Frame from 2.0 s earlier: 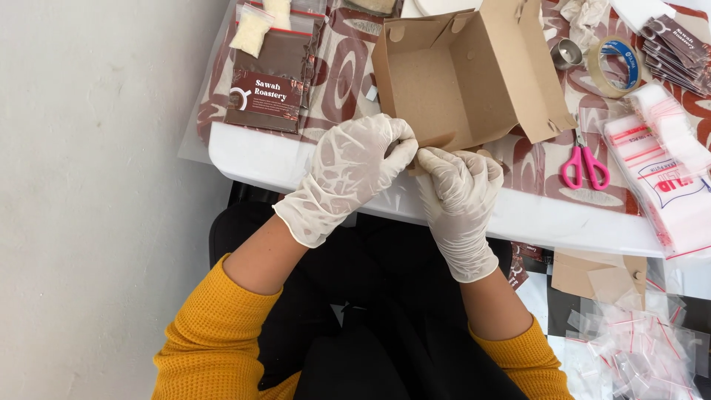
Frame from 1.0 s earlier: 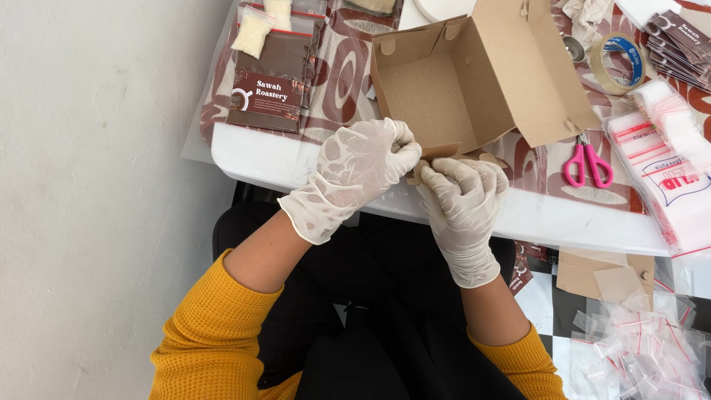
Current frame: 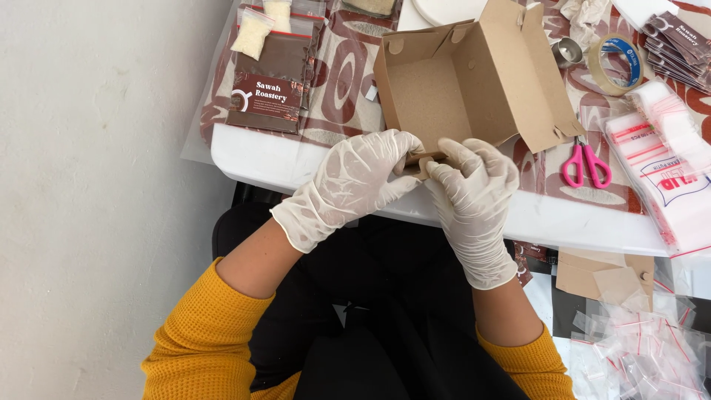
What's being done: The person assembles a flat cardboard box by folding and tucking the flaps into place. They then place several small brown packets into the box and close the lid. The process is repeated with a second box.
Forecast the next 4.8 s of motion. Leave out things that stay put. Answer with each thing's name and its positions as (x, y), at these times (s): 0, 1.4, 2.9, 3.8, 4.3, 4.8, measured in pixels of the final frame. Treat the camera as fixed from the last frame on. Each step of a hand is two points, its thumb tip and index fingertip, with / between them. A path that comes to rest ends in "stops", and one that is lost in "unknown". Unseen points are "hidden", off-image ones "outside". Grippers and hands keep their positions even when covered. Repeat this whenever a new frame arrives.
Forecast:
brown cardboard box with hinged lid: (478, 84) (485, 84) (479, 97) (468, 98) (435, 107) (448, 103)
left hand: (415, 182)/(418, 153) (439, 169)/(420, 142) (475, 150)/(468, 151) (481, 154)/(463, 153) (476, 192)/(460, 160) (465, 170)/(451, 158)
right hand: (427, 167)/(429, 169) (480, 174)/(494, 140) (482, 162)/(478, 169) (476, 171)/(472, 177) (485, 176)/(498, 145) (484, 176)/(476, 146)

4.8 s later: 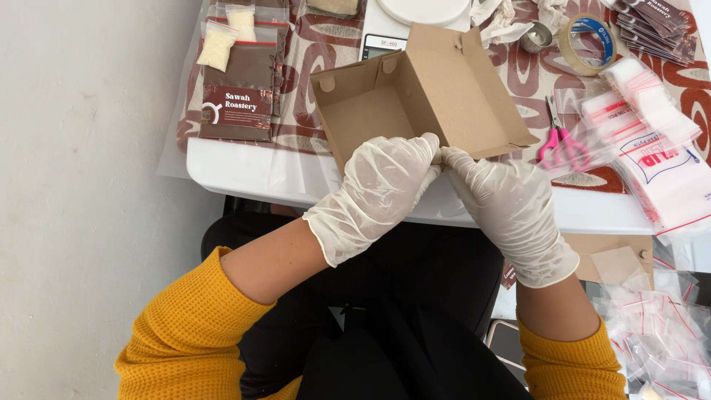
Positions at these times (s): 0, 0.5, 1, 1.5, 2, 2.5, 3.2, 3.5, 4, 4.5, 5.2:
brown cardboard box with hinged lid: (417, 100) (419, 102) (417, 106) (426, 99) (425, 98) (401, 105) (384, 109) (383, 108) stops
left hand: (439, 165)/(425, 154) (424, 171)/(416, 172) (414, 178)/(409, 163) (423, 183)/(412, 159) (431, 166)/(414, 167) (416, 200)/(423, 153) (461, 177)/(448, 168) (458, 171)/(444, 170) (453, 174)/(440, 177) (449, 175)/(440, 177) (452, 171)/(440, 175)
right hand: (459, 170)/(447, 140) (445, 174)/(439, 148) (439, 179)/(437, 157) (433, 181)/(436, 156) (511, 212)/(539, 201) (478, 189)/(473, 177) (480, 175)/(479, 164) (468, 180)/(465, 181) (455, 182)/(456, 184) (453, 184)/(454, 183) (447, 187)/(451, 187)

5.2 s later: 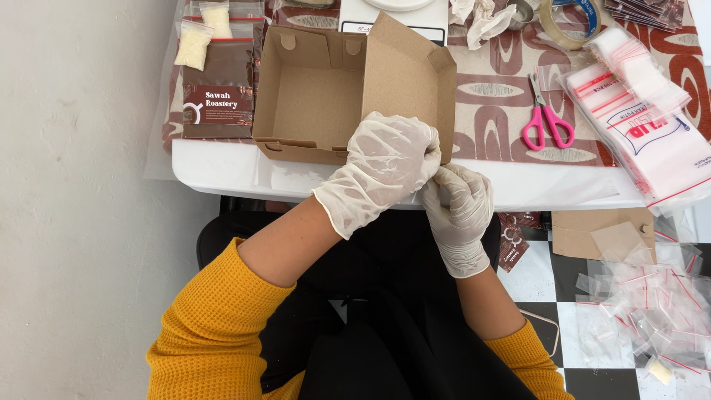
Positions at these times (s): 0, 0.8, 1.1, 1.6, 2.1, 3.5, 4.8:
brown cardboard box with hinged lid: (359, 91) (353, 92) (354, 88) (352, 88) (348, 89) (345, 93) (473, 121)
left hand: (437, 154)/(425, 159) (428, 159)/(413, 164) (425, 163)/(412, 167) (422, 173)/(407, 166) (412, 165)/(405, 159) (402, 168)/(394, 176) (452, 216)/(453, 137)
right hand: (433, 171)/(436, 171) (428, 174)/(428, 184) (427, 174)/(426, 183) (418, 176)/(434, 155) (414, 181)/(421, 157) (424, 178)/(422, 163) (464, 29)/(439, 55)

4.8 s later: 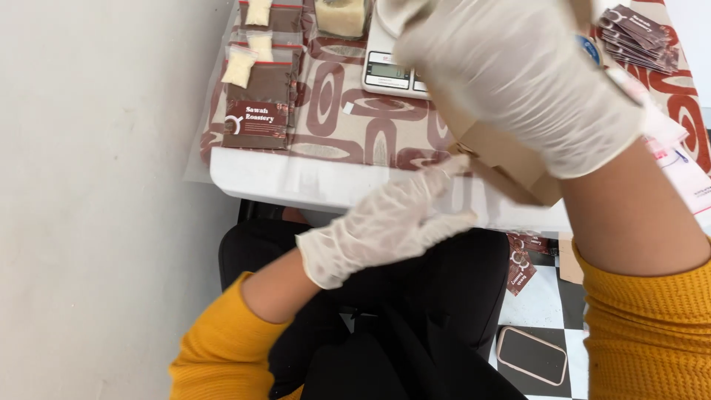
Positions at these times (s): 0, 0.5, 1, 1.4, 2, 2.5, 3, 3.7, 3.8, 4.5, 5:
brown cardboard box with hinged lid: (489, 139) (450, 106) (462, 107) (467, 104) (473, 109) (474, 103) (477, 108) (473, 98) (473, 97) (451, 104) (423, 110)
left hand: (468, 223)/(470, 154) (369, 225)/(382, 215) (395, 184)/(390, 174) (397, 178)/(395, 178) (409, 179)/(408, 178) (411, 182)/(411, 180) (411, 183)/(413, 182) (420, 187)/(416, 179) (414, 189)/(412, 179) (361, 144)/(365, 137) (312, 66)/(329, 66)
right hand: (484, 62)/(462, 82) (454, 175)/(425, 147) (423, 193)/(419, 180) (417, 191)/(417, 183) (420, 182)/(415, 181) (424, 190)/(419, 185) (426, 193)/(417, 189) (424, 186)/(425, 177) (429, 181)/(425, 174) (559, 121)/(557, 96) (440, 70)/(429, 51)

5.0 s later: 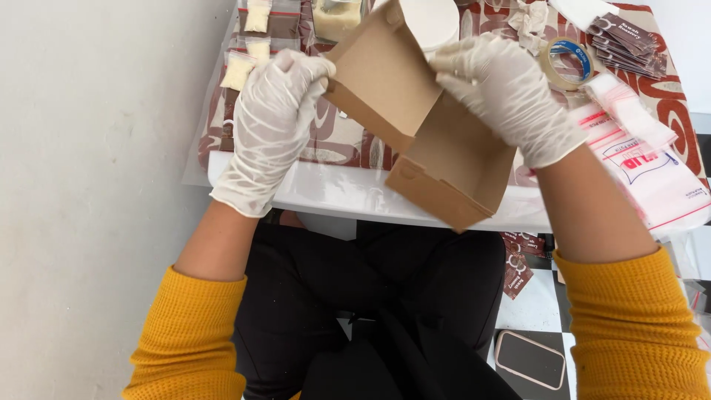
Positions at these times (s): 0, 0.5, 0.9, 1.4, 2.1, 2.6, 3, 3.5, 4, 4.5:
brown cardboard box with hinged lid: (422, 117) (429, 99) (434, 117) stops
brown coffee packet with cream sachet: (233, 102) (233, 102) (233, 102) (233, 102) (249, 110) (256, 111) (261, 119) (289, 147) (441, 134) (469, 138)
left hand: (315, 74)/(332, 74) (321, 29)/outside (398, 219)/(360, 155) (398, 226)/(373, 175) (359, 248)/(365, 223) (224, 86)/(217, 76) (216, 91)/(224, 81) (264, 121)/(261, 118) (386, 137)/(379, 121) (423, 160)/(409, 86)
right hand: (439, 78)/(428, 60) (492, 64)/(506, 66) (499, 189)/(509, 151) (512, 201)/(515, 171) (279, 121)/(295, 116) (304, 95)/(313, 85) (296, 108)/(312, 86) (331, 137)/(342, 93) (490, 141)/(503, 101) (496, 108)/(499, 73)

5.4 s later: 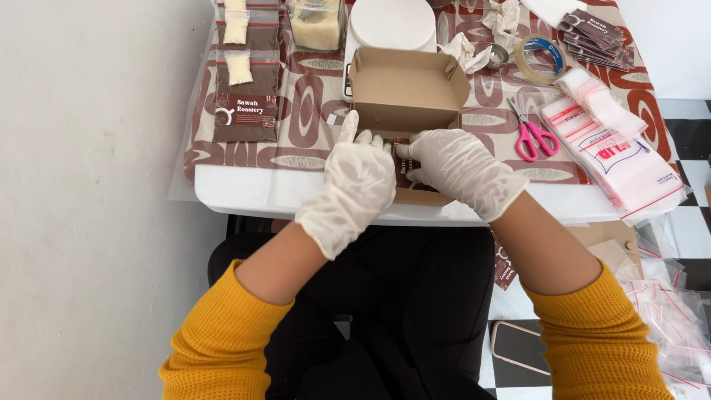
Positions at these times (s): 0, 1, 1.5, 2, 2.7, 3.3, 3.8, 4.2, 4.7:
brown coffee packet with cream sachet: (247, 100) (247, 100) (252, 102) (258, 109) (423, 117) (416, 124) (413, 152) (407, 163) (388, 162)
left hand: (382, 174)/(378, 148) (196, 93)/(190, 63) (194, 76)/(219, 80) (237, 84)/(231, 67) (371, 111)/(358, 104) (373, 115)/(373, 92) (399, 138)/(366, 99) (392, 167)/(382, 123) (381, 150)/(384, 110)
right hand: (408, 177)/(406, 161) (283, 138)/(278, 93) (285, 89)/(289, 86) (290, 102)/(293, 73) (469, 121)/(473, 92) (441, 114)/(451, 77) (438, 140)/(444, 109) (429, 153)/(430, 132) (376, 187)/(379, 157)

